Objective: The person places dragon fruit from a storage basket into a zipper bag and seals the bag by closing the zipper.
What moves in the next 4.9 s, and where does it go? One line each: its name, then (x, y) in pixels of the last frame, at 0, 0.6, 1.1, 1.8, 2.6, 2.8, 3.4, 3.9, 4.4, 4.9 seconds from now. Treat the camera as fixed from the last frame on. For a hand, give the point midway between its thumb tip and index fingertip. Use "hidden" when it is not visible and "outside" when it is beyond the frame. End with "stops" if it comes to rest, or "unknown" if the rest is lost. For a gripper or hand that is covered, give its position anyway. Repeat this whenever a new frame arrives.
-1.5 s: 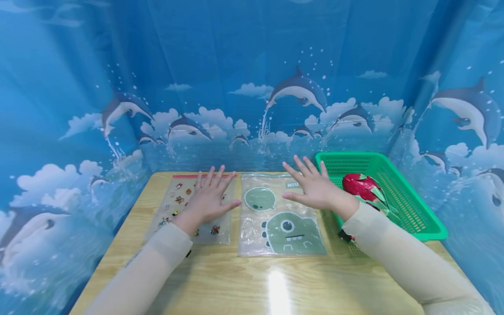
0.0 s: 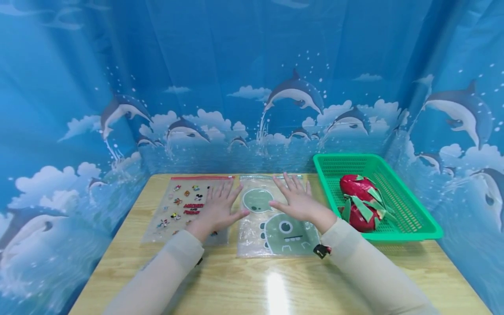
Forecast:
right hand: (271, 188) (273, 187) (276, 188) (283, 190) (283, 195) (284, 194) (289, 194) (287, 202) (298, 195) (300, 200)

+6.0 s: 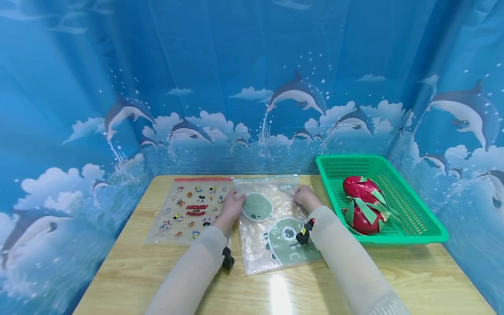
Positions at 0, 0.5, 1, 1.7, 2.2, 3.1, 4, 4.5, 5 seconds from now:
left hand: (240, 192) (242, 193) (248, 196) (252, 196) (259, 200) (264, 207) (265, 208) (266, 205) (264, 191)
right hand: (295, 200) (295, 196) (296, 190) (287, 183) (276, 175) (273, 183) (276, 179) (273, 179) (269, 178)

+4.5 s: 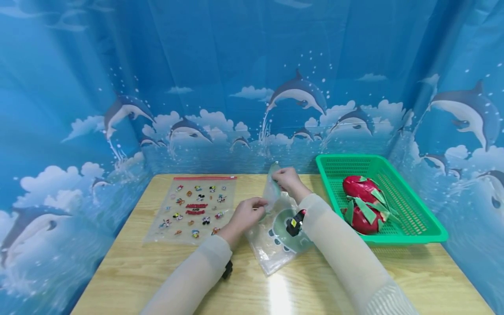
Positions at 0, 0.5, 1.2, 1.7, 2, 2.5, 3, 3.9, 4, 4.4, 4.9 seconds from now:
clear zipper bag with green monster print: (277, 222) (277, 221) (275, 221) (275, 220) (274, 220) (274, 218) (273, 216) (273, 211) (273, 211) (272, 208) (273, 205)
left hand: (266, 204) (263, 190) (264, 186) (264, 189) (263, 189) (260, 189) (254, 188) (249, 187) (250, 186) (247, 186) (243, 185)
right hand: (273, 178) (268, 177) (263, 178) (262, 180) (260, 181) (259, 183) (261, 184) (262, 184) (261, 184) (264, 185) (273, 186)

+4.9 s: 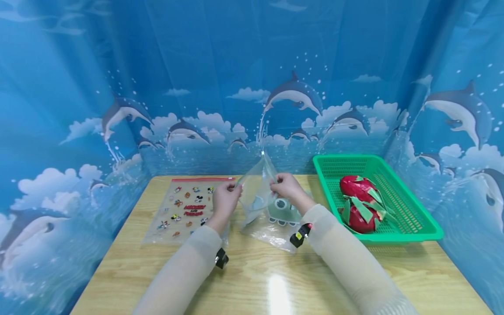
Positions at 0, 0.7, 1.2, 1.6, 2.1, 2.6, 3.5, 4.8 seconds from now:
left hand: (240, 186) (235, 185) (230, 186) (227, 186) (229, 187) (237, 186) (232, 188) (240, 186)
right hand: (271, 187) (278, 186) (282, 185) (284, 183) (283, 184) (282, 184) (286, 181) (279, 185)

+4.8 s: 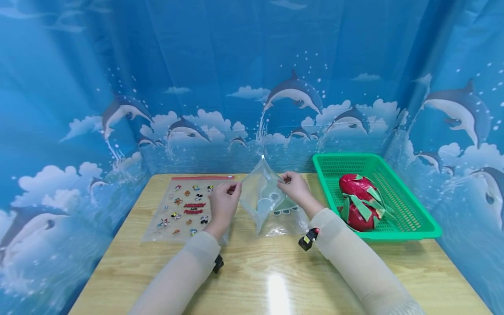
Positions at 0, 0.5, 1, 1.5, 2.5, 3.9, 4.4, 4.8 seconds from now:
right hand: (279, 183) (280, 179) (287, 178) (299, 173) (326, 172) (336, 196) (341, 204) (346, 207)

